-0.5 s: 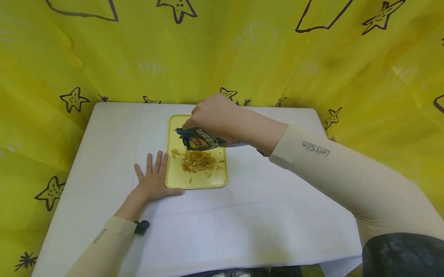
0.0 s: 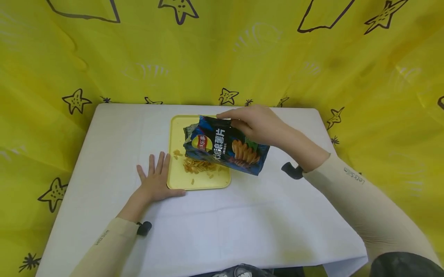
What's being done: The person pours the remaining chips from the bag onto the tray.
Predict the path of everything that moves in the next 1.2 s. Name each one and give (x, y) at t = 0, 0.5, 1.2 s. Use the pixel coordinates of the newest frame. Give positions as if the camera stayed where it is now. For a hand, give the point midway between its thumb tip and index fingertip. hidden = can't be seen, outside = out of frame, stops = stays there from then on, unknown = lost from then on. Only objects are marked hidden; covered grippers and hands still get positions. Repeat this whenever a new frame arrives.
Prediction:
blue Lay's chip bag: (226, 146) (242, 139) (259, 140)
right hand: (228, 120) (270, 121) (285, 137)

